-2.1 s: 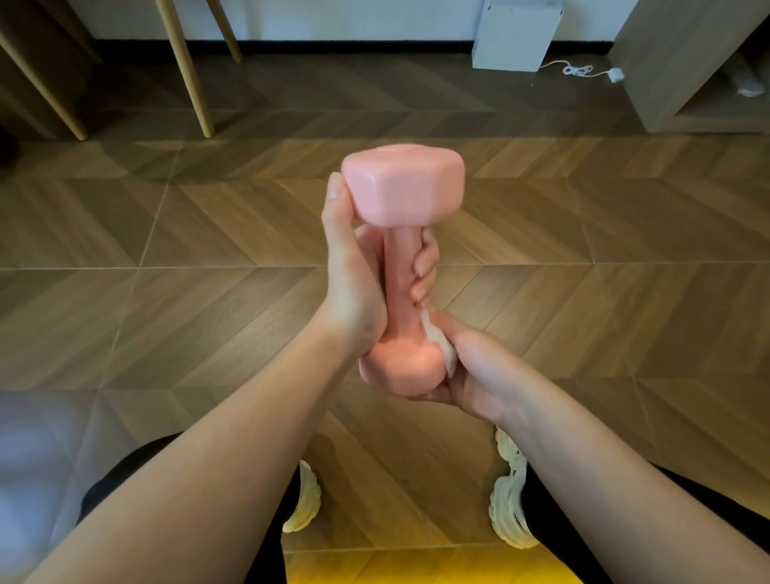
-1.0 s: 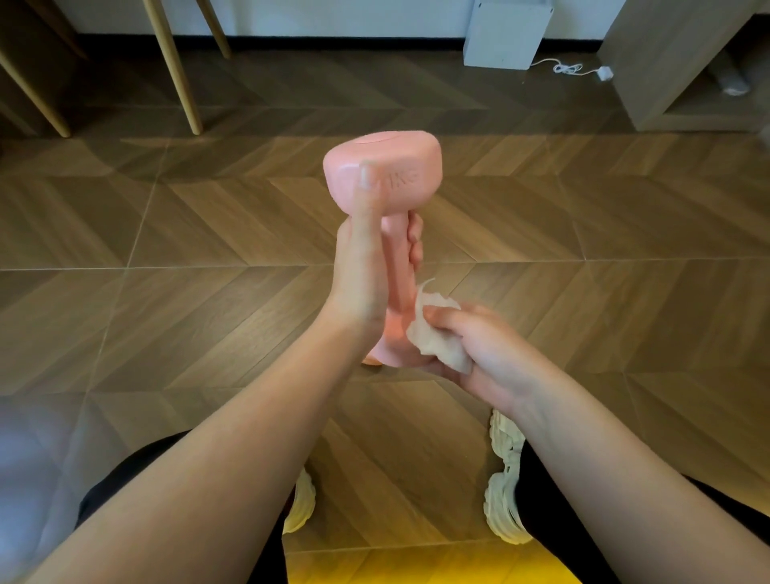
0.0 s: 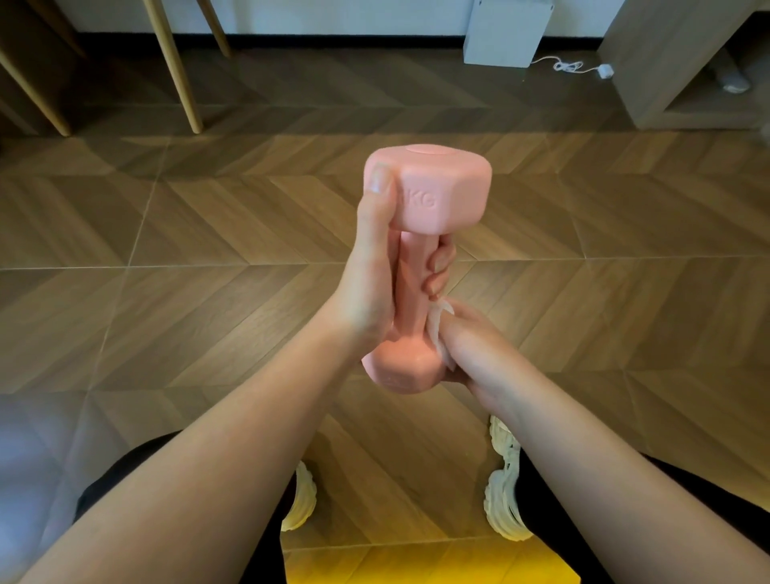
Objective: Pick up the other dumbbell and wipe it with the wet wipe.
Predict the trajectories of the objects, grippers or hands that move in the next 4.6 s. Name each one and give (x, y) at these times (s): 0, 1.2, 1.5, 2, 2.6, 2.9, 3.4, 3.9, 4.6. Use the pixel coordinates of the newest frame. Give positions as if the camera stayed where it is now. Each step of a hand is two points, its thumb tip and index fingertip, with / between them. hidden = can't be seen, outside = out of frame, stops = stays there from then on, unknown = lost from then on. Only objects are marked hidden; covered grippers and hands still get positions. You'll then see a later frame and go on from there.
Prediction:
pink dumbbell: (414, 272) (399, 249) (390, 251) (399, 261) (393, 254) (394, 254) (399, 263) (401, 260) (409, 260)
white wet wipe: (439, 334) (440, 294) (434, 304) (431, 311) (426, 301) (432, 306) (435, 319) (430, 304) (438, 308)
left hand: (390, 174)/(464, 251) (380, 153)/(421, 223) (369, 153)/(417, 233) (372, 166)/(426, 241) (359, 152)/(421, 227) (348, 158)/(423, 232) (330, 146)/(453, 227) (362, 151)/(438, 221) (378, 161)/(441, 228)
right hand: (427, 326)/(409, 322) (422, 302)/(410, 295) (418, 311)/(406, 304) (417, 317)/(403, 303) (426, 295)/(411, 303) (414, 265)/(400, 304) (409, 302)/(377, 321) (408, 303)/(390, 315) (420, 312)/(404, 317)

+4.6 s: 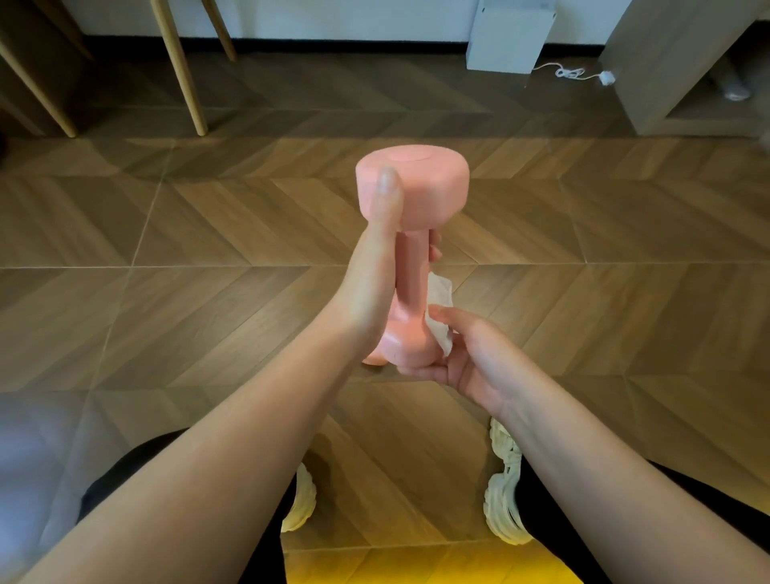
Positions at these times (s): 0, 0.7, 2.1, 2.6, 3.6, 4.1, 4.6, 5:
pink dumbbell: (411, 263) (408, 274) (405, 300) (405, 316) (382, 337) (385, 342) (399, 345) (399, 345)
white wet wipe: (439, 311) (439, 324) (439, 362) (433, 336) (434, 249) (449, 267) (450, 262) (461, 278)
left hand: (383, 166)/(444, 231) (349, 160)/(447, 207) (356, 170)/(468, 273) (394, 184)/(457, 310) (451, 290)/(407, 346) (457, 302)/(414, 354) (459, 294)/(421, 360) (442, 271)/(413, 345)
right hand: (422, 314)/(406, 320) (418, 314)/(399, 323) (410, 348)/(400, 367) (424, 330)/(423, 335) (478, 281)/(437, 259) (501, 289)/(448, 278) (501, 287)/(454, 270) (510, 294)/(464, 280)

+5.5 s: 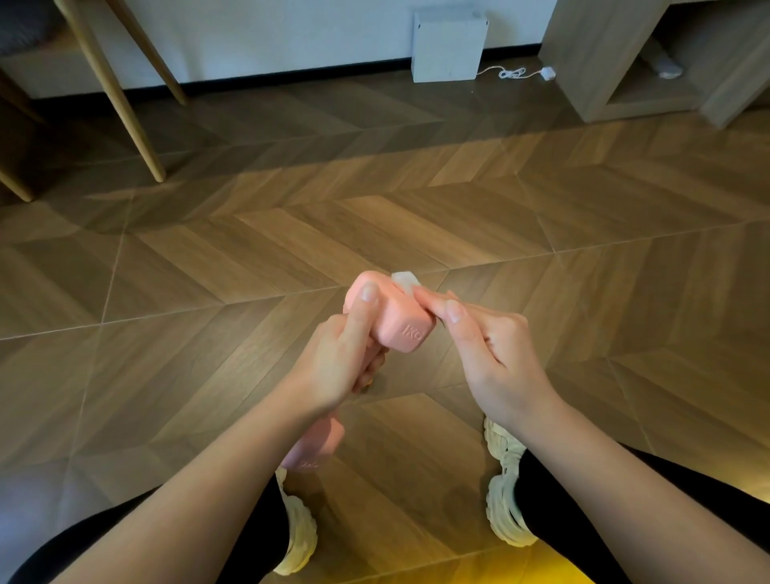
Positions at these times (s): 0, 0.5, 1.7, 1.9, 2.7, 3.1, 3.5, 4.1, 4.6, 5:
pink dumbbell: (355, 367) (349, 356) (357, 369) (356, 370) (352, 367) (324, 350) (324, 349) (292, 287) (286, 302) (286, 295)
white wet wipe: (405, 283) (414, 292) (401, 281) (396, 292) (397, 299) (400, 281) (386, 279) (363, 277) (350, 330) (364, 338)
left hand: (373, 286)/(376, 356) (363, 273)/(366, 352) (374, 292)/(381, 353) (378, 289)/(385, 348) (369, 271)/(388, 350) (388, 319)/(357, 356) (418, 382)/(372, 362) (279, 223)/(295, 249) (280, 249)/(272, 278) (281, 237)/(270, 268)
right hand: (454, 302)/(419, 281) (466, 309)/(424, 291) (453, 299)/(412, 283) (448, 310)/(411, 291) (451, 317)/(406, 302) (422, 299)/(394, 297) (393, 345)/(388, 349) (357, 318)/(359, 296) (354, 316)/(357, 306) (342, 348)/(335, 309)

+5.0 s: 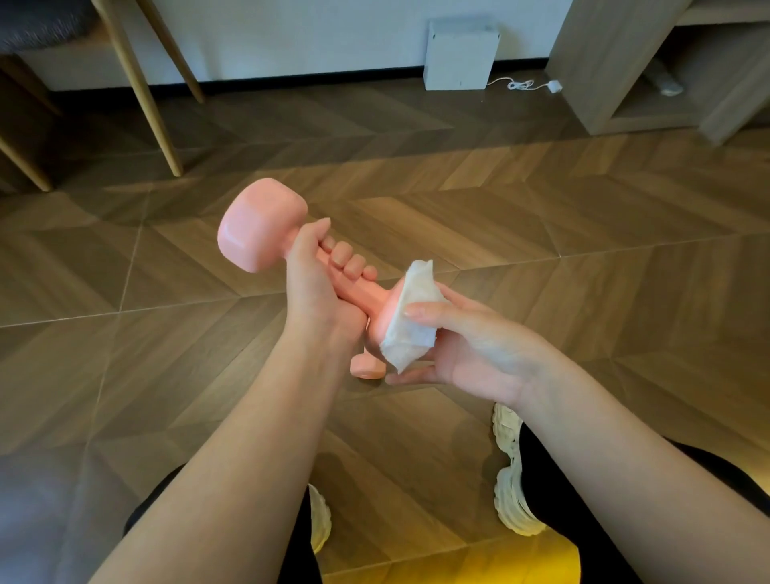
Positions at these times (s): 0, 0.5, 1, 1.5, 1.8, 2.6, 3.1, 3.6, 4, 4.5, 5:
pink dumbbell: (337, 277) (332, 274) (326, 270) (326, 273) (321, 276) (332, 283) (341, 289) (339, 284) (336, 286) stops
white wet wipe: (413, 317) (410, 319) (401, 300) (400, 285) (390, 304) (402, 318) (403, 326) (421, 324) (405, 314) (416, 319) (415, 327)
left hand: (334, 224)/(326, 251) (327, 222)/(319, 253) (318, 222)/(310, 250) (315, 224)/(312, 250) (312, 231)/(309, 256) (324, 238)/(317, 263) (339, 244)/(331, 267) (338, 236)/(332, 260) (333, 241)/(323, 262) (331, 241)/(320, 261) (326, 241)/(314, 262)
right hand: (399, 321)/(380, 292) (390, 312)/(380, 303) (383, 277)/(375, 293) (393, 263)/(374, 291) (368, 298)/(380, 288) (378, 313)/(377, 299) (384, 316)/(384, 310) (402, 299)/(376, 312) (398, 294)/(389, 295) (399, 305)/(385, 306) (398, 324)/(386, 305)

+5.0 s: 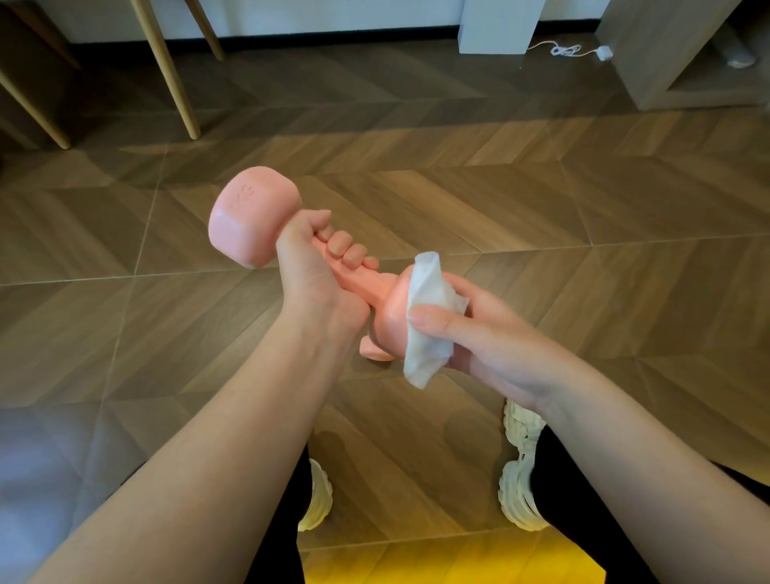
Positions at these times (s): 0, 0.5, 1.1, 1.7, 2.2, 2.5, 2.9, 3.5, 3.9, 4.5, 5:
pink dumbbell: (339, 267) (340, 269) (346, 267) (356, 253) (340, 265) (349, 262) (352, 266) (347, 270) (348, 269) (353, 266) (341, 260)
white wet wipe: (430, 319) (429, 321) (421, 305) (437, 309) (433, 318) (439, 307) (434, 303) (441, 316) (444, 315) (456, 306) (414, 317)
left hand: (337, 217)/(322, 240) (337, 218)/(322, 241) (344, 218)/(330, 241) (356, 191)/(349, 219) (336, 209)/(324, 234) (348, 210)/(337, 234) (351, 214)/(340, 236) (342, 215)/(330, 239) (345, 215)/(331, 237) (351, 210)/(340, 236) (332, 202)/(323, 231)
right hand: (411, 317)/(399, 292) (404, 318)/(398, 296) (398, 292)/(403, 288) (418, 291)/(383, 297) (408, 308)/(391, 289) (419, 282)/(398, 292) (421, 270)/(399, 300) (418, 305)/(399, 288) (420, 306)/(397, 292) (432, 276)/(403, 290) (394, 304)/(408, 258)

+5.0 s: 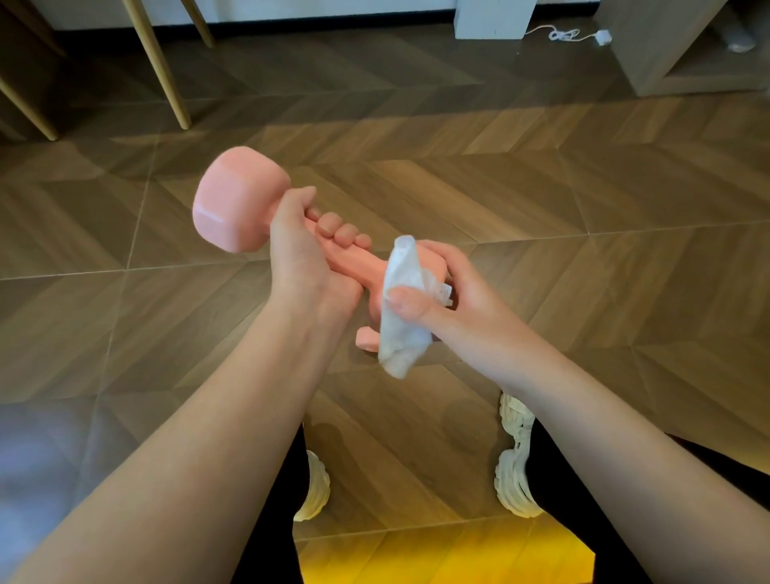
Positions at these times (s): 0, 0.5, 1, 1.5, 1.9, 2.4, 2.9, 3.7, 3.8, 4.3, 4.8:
pink dumbbell: (332, 249) (339, 253) (343, 259) (346, 259) (348, 261) (347, 258) (352, 260) (355, 262) (350, 260) stops
white wet wipe: (407, 306) (427, 298) (431, 298) (422, 293) (422, 296) (419, 295) (431, 296) (438, 293) (446, 298) (425, 292) (415, 302)
left hand: (322, 190)/(313, 219) (333, 198)/(319, 223) (337, 206)/(326, 227) (342, 206)/(329, 231) (344, 208)/(331, 231) (342, 208)/(329, 232) (347, 210)/(334, 232) (348, 211)/(337, 233) (343, 210)/(332, 231) (333, 197)/(332, 229) (341, 201)/(334, 230)
right hand: (386, 293)/(400, 246) (396, 283)/(406, 249) (407, 277)/(405, 267) (405, 274)/(411, 254) (406, 278)/(413, 255) (402, 278)/(410, 249) (411, 275)/(410, 250) (423, 272)/(411, 255) (424, 283)/(408, 260) (405, 273)/(408, 240) (393, 289)/(409, 247)

